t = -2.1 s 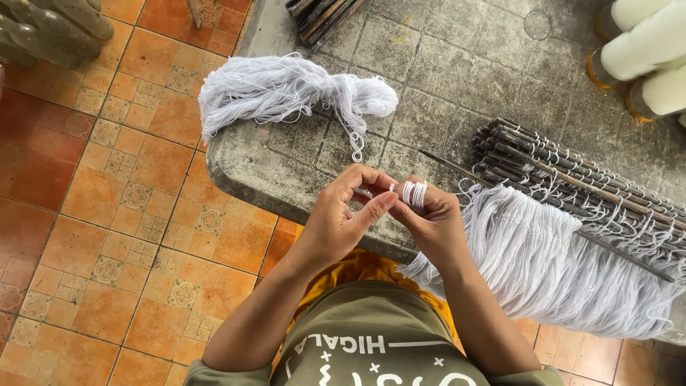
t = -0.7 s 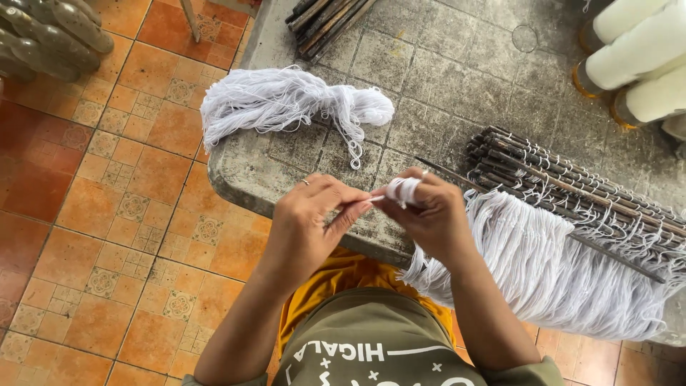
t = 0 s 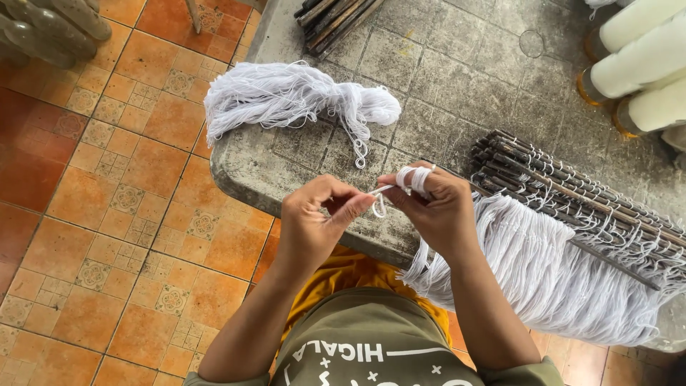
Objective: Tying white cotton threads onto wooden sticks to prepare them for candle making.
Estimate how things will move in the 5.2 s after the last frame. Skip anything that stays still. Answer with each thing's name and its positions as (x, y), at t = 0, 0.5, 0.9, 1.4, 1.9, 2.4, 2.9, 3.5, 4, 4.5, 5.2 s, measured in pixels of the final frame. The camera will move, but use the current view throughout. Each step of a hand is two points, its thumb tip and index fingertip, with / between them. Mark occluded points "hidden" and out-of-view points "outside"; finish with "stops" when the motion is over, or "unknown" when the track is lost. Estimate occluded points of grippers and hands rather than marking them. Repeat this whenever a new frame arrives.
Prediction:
small looped bundle of white threads: (412, 180) (454, 212) (458, 209) (455, 203) (451, 202) (424, 212) (438, 201) (431, 199) (431, 203) (456, 205) (458, 199)
left hand: (373, 197)/(371, 196) (410, 217)/(408, 215) (434, 214)/(437, 210) (426, 216)/(418, 213) (438, 202)/(435, 195) (406, 187)/(407, 196) (406, 187)/(405, 196) (406, 176)/(405, 188) (399, 175)/(400, 183) (413, 195)/(409, 204) (409, 221)/(407, 227)
right hand: (381, 192)/(381, 182) (408, 224)/(412, 217) (429, 218)/(434, 211) (432, 199)/(437, 196) (428, 201)/(430, 202) (428, 194)/(415, 206) (428, 197)/(414, 185) (430, 190)/(405, 192) (418, 198)/(412, 197) (412, 205)/(416, 198) (422, 211)/(422, 208)

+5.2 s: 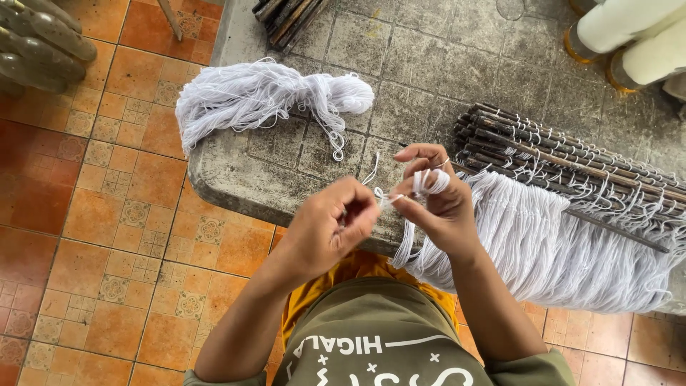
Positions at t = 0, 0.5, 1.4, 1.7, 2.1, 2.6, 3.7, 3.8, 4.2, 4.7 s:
small looped bundle of white threads: (424, 184) (399, 204) (400, 203) (405, 206) (396, 198) (402, 202) (375, 195) (378, 195) (380, 163) (401, 171)
left hand: (374, 213)/(375, 219) (406, 208)/(392, 201) (396, 199)/(393, 200) (396, 209)/(394, 214) (378, 193)/(373, 182) (391, 209)/(385, 205) (450, 194)/(440, 189) (445, 189)/(438, 189) (375, 132)/(372, 130) (409, 148)/(404, 140)
right hand: (390, 201)/(391, 197) (425, 179)/(392, 170) (419, 181)/(383, 165) (406, 194)/(385, 168) (429, 185)/(387, 169) (462, 157)/(441, 159) (465, 196)/(443, 181) (473, 202)/(455, 184) (568, 219)/(577, 208) (569, 216)/(582, 211)

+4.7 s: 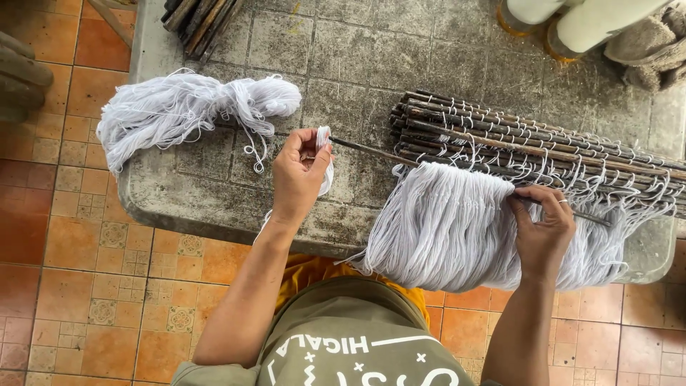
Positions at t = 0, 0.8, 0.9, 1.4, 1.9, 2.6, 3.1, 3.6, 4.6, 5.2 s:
small looped bundle of white threads: (325, 172) (336, 163) (348, 170) (348, 228) (366, 254) hidden hidden hidden hidden hidden
long white thread strand: hidden hidden hidden hidden hidden (245, 153) (242, 168) (277, 254) (275, 206) (270, 208)
left hand: (329, 147)/(324, 139) (336, 142)/(336, 131) (347, 148)/(360, 136) (418, 197)/(419, 182) (342, 282)/(330, 281) (276, 192)/(265, 194) (278, 214)/(272, 215) (244, 154)/(246, 126) (221, 190)/(218, 187) (249, 199)/(254, 202)
right hand: (508, 198)/(518, 191) (505, 193)/(514, 186) (504, 192)/(512, 185) (504, 190)/(516, 185) (516, 204)/(514, 185) (277, 159)/(272, 146) (255, 183)/(260, 180) (362, 379)/(408, 360) (314, 216)/(308, 201) (256, 215)/(257, 212)

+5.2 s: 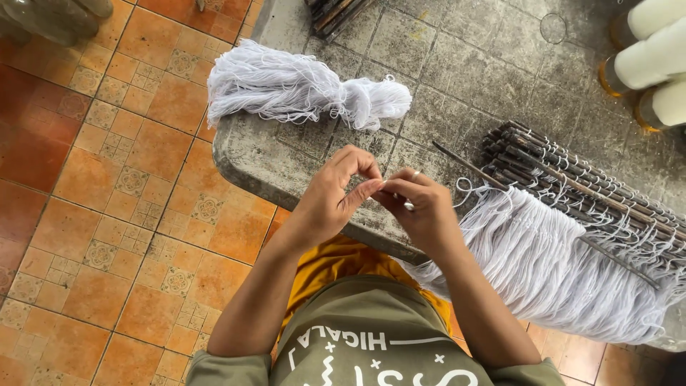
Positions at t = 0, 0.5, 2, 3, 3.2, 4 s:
long white thread strand: (392, 193) (451, 179) (416, 178) (433, 175) (525, 101) (477, 177)
left hand: (382, 180)/(380, 183) (332, 154)/(337, 165) (254, 58)/(258, 60) (328, 106)/(328, 100) (230, 63)/(228, 64) (372, 156)/(389, 138)
right hand: (370, 196)/(372, 194) outside outside/(684, 253) (675, 224)/(685, 229) outside (647, 158)/(652, 154)

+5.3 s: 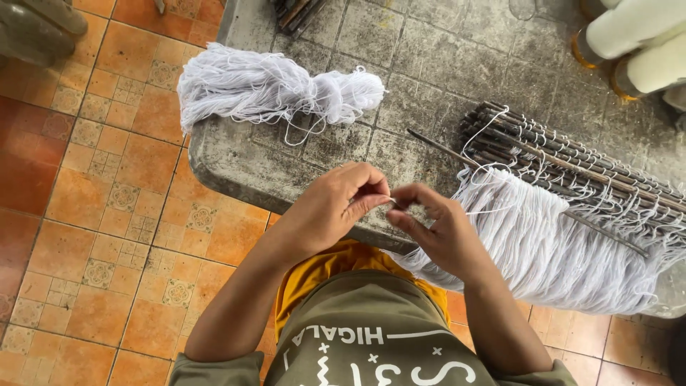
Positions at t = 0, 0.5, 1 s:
left hand: (384, 198)/(381, 198) (369, 193)/(377, 173) (382, 202)/(383, 192)
right hand: (393, 214)/(394, 203) (407, 203)/(393, 209) (401, 200)/(389, 198)

